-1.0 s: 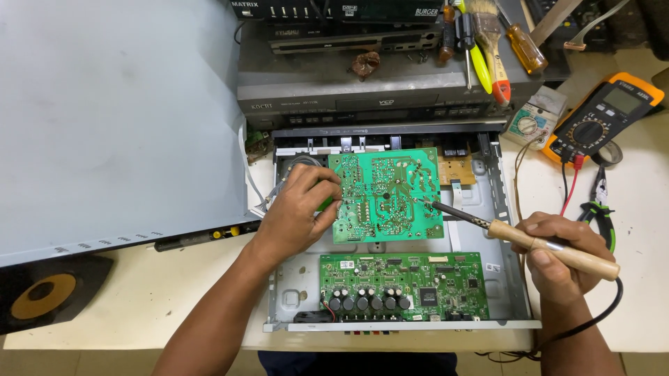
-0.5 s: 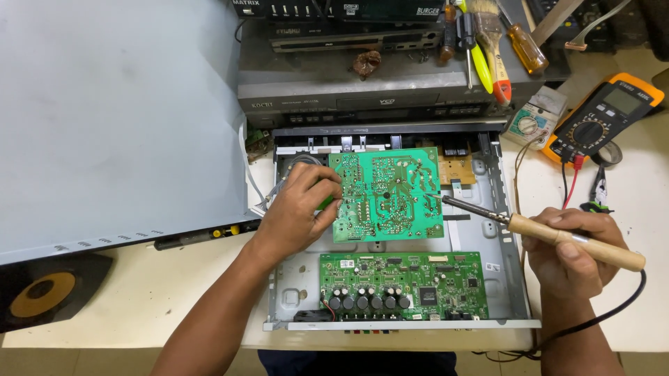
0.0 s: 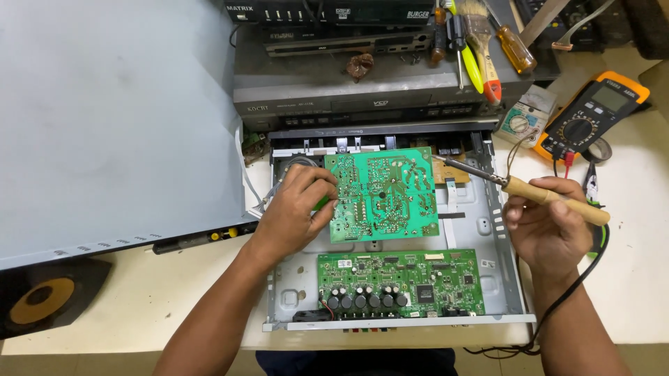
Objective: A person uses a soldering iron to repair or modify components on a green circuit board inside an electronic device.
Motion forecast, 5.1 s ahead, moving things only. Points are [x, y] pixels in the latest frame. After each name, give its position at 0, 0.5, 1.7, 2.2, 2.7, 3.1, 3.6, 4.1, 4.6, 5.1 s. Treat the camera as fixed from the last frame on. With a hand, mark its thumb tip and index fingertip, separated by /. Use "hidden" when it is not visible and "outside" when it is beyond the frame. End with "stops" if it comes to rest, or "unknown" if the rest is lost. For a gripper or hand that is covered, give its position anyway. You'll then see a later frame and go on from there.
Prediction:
wooden-handled soldering iron: [523, 189] [524, 204] [517, 226] [519, 230] [511, 231] [510, 231] [510, 232] [511, 220] [503, 216] [543, 192]
green solder wire spool: [320, 202] hidden hidden hidden hidden hidden hidden [316, 200] [309, 186] [312, 180]
left hand: [336, 200]/[333, 196] [339, 200]/[337, 197] [347, 211]/[345, 209] [386, 218]/[392, 219] [388, 221]/[390, 226] [393, 227]/[395, 227] [389, 221]/[393, 223] [331, 197]/[327, 194] [326, 199]/[324, 200] [326, 199]/[323, 196]
right hand: [556, 206]/[537, 186] [562, 212]/[533, 198] [543, 235]/[523, 215] [546, 237]/[524, 220] [533, 236]/[513, 220] [533, 237]/[513, 219] [531, 238]/[512, 221] [537, 230]/[520, 209] [528, 227]/[512, 208] [574, 206]/[564, 195]

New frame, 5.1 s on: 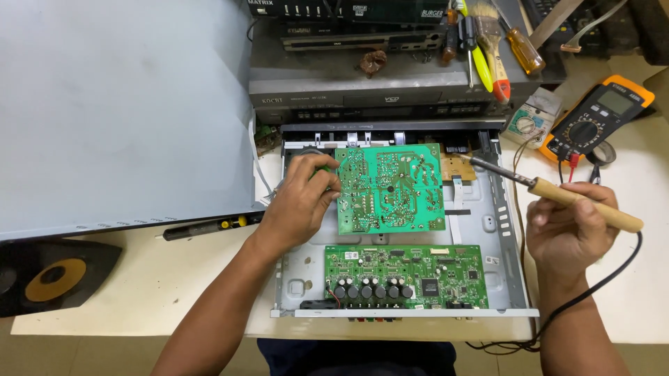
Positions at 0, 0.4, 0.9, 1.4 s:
wooden-handled soldering iron: [549, 190] [587, 214] [619, 275] outside
green solder wire spool: [324, 172] [319, 177] [316, 176] [294, 172]
left hand: [337, 191]/[334, 189] [335, 190]/[333, 189] [332, 189]/[329, 188] [312, 186]/[314, 189]
right hand: [580, 204]/[570, 194] [602, 245]/[612, 224] [648, 339]/[602, 287] [664, 287]/[650, 284]

